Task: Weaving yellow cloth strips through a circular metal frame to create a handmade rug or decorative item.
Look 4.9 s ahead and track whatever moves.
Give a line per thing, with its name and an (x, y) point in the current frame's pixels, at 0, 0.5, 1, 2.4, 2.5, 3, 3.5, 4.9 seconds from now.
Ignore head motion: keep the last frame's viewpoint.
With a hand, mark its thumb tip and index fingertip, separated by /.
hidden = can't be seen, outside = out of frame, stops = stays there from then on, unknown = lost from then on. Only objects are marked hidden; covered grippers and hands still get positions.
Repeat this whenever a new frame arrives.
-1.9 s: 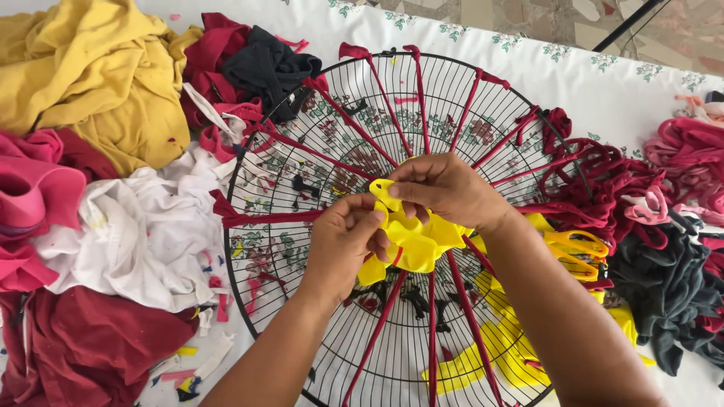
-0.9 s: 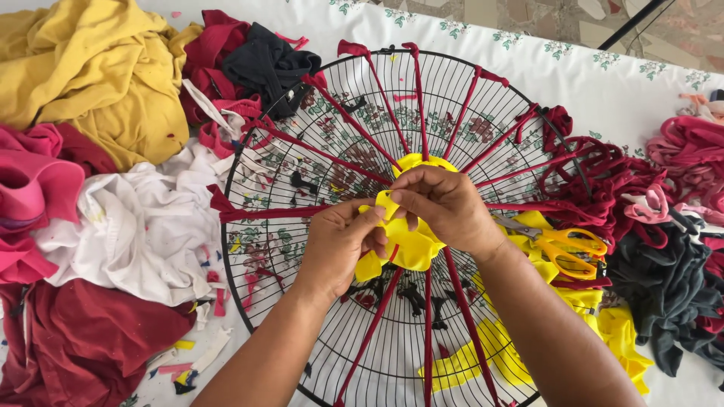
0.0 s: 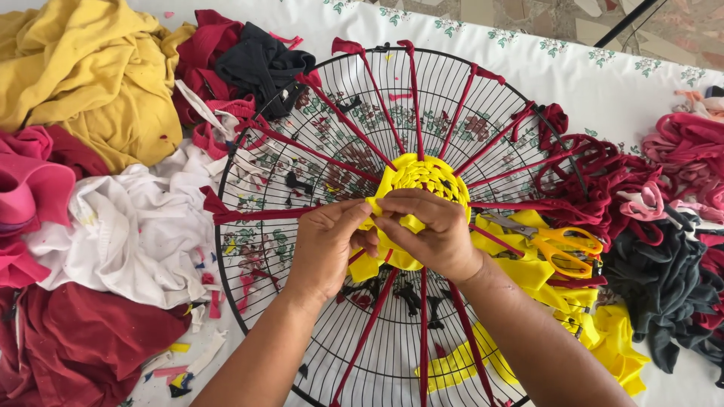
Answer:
right hand: (382, 223)/(381, 203) (391, 207)/(383, 204) (394, 208)/(384, 206) (403, 204)/(403, 192) (396, 213)/(394, 202) (388, 221)/(390, 208) (392, 218)/(390, 209) (384, 213)/(381, 207)

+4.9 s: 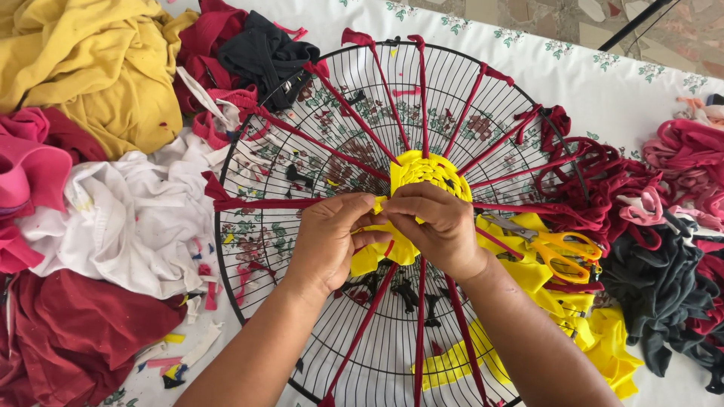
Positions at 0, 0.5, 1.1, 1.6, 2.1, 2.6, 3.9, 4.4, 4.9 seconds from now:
left hand: (366, 200)/(373, 200) (379, 206)/(381, 200) (378, 207)/(380, 200) (380, 209)/(377, 203) (381, 211)/(377, 207) (377, 207)/(381, 208) (373, 202)/(379, 205) (381, 211)/(384, 204) (386, 209)/(392, 204)

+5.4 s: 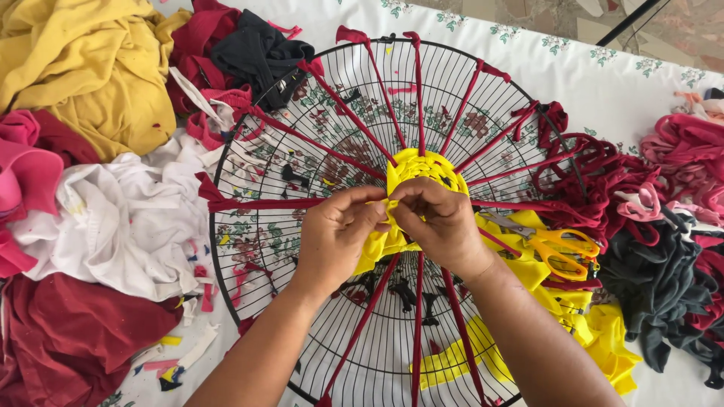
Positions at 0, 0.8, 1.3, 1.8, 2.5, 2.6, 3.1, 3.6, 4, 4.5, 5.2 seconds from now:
yellow cloth strip: (387, 235) (389, 230) (389, 227) (389, 224) (397, 223) (396, 222) (397, 221) (411, 220) (478, 153) (445, 230) (445, 190)
left hand: (383, 209)/(386, 196) (371, 197)/(380, 202) (380, 198)/(389, 198) (367, 184)/(374, 185) (402, 191)/(399, 172) (396, 178)/(397, 171) (398, 174)/(403, 178) (384, 133)/(394, 138) (371, 122)/(369, 120) (436, 124)/(437, 121) (427, 139)/(425, 143)
right hand: (397, 210)/(394, 200) (404, 212)/(399, 202) (398, 192)/(397, 195) (404, 180)/(407, 186) (411, 187)/(406, 175) (409, 187)/(410, 174) (412, 174)/(416, 167) (428, 173)/(415, 174) (556, 125)/(550, 131) (456, 120)/(450, 102) (445, 153)/(443, 116)

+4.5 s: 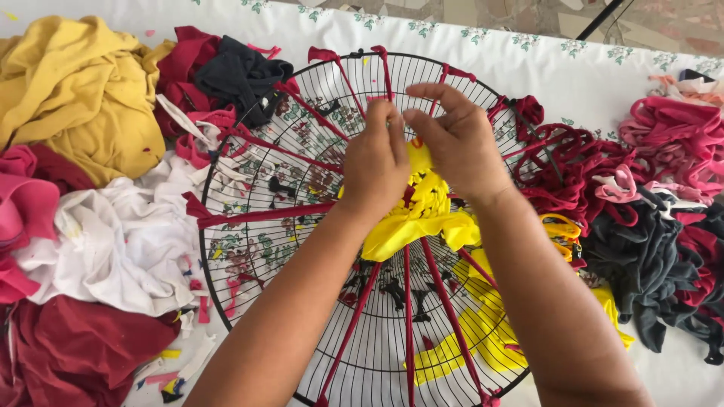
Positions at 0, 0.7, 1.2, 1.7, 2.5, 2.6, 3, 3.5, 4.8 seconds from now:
yellow cloth strip: (419, 220) (416, 183) (344, 189) (419, 167) (334, 205) (333, 204) (377, 165) (381, 179) (394, 173)
left hand: (398, 120)/(399, 118) (394, 135)/(393, 140) (403, 130)/(401, 129) (344, 138)/(346, 137) (395, 134)/(397, 132) (402, 131)/(400, 130) (323, 132)/(317, 128) (359, 142)/(356, 141) (404, 163)/(407, 163)
right hand: (415, 115)/(409, 99) (412, 148)/(405, 112) (405, 141)/(399, 127) (461, 145)/(446, 122) (407, 159)/(396, 143) (411, 154)/(406, 137) (443, 158)/(430, 138) (422, 166)/(412, 158) (425, 153)/(422, 154)

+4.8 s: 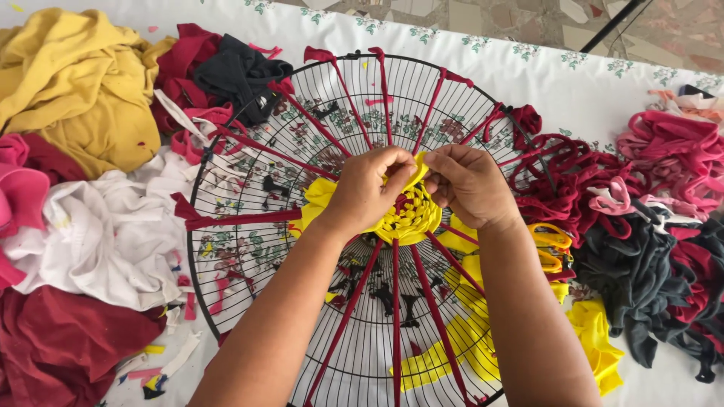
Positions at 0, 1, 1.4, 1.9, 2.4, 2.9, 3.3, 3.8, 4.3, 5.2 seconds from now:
yellow cloth strip: (402, 179) (400, 174) (379, 198) (380, 204) (386, 200) (358, 209) (351, 194) (354, 193) (339, 147) (342, 217)
left hand: (413, 169)/(416, 170) (403, 157)/(406, 155) (389, 145)/(388, 144) (393, 160)/(395, 153) (397, 166)/(401, 161) (388, 161)/(390, 159) (298, 99)/(312, 100) (351, 116)/(344, 138) (289, 77)/(325, 75) (373, 185)/(377, 177)
right hand: (434, 161)/(431, 162) (429, 156)/(426, 149) (419, 163)/(416, 155) (401, 170)/(401, 157) (407, 162)/(405, 158) (397, 172)/(401, 163) (423, 158)/(421, 154) (417, 159)/(413, 147) (408, 178)/(403, 175) (381, 184)/(380, 177)

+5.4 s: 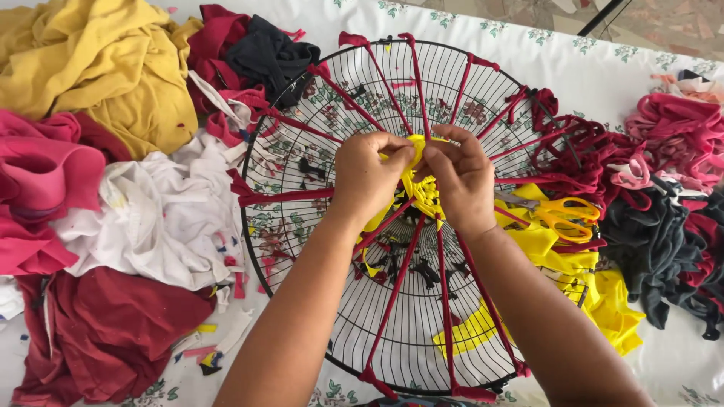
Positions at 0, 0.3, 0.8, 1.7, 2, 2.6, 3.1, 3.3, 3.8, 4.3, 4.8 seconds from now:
yellow cloth strip: (390, 190) (400, 179) (411, 173) (421, 156) (430, 149) (414, 151) (382, 175) (380, 170) (376, 172) (377, 176) (366, 189)
left hand: (411, 152)/(413, 150) (405, 155)/(408, 148) (409, 159)/(417, 160) (436, 166)/(403, 127) (445, 131)/(464, 108) (420, 125)/(428, 123) (396, 162)/(395, 142) (390, 153)/(388, 136) (389, 163)/(382, 161) (388, 164)/(387, 160) (379, 171)/(379, 172)
right hand: (431, 150)/(433, 131) (417, 154)/(418, 150) (433, 152)/(429, 153) (453, 141)/(451, 140) (439, 142)/(428, 152) (439, 142)/(433, 147) (412, 151)/(408, 152) (416, 148)/(410, 152) (407, 152)/(401, 157) (394, 159)/(396, 159) (398, 154)/(395, 156)

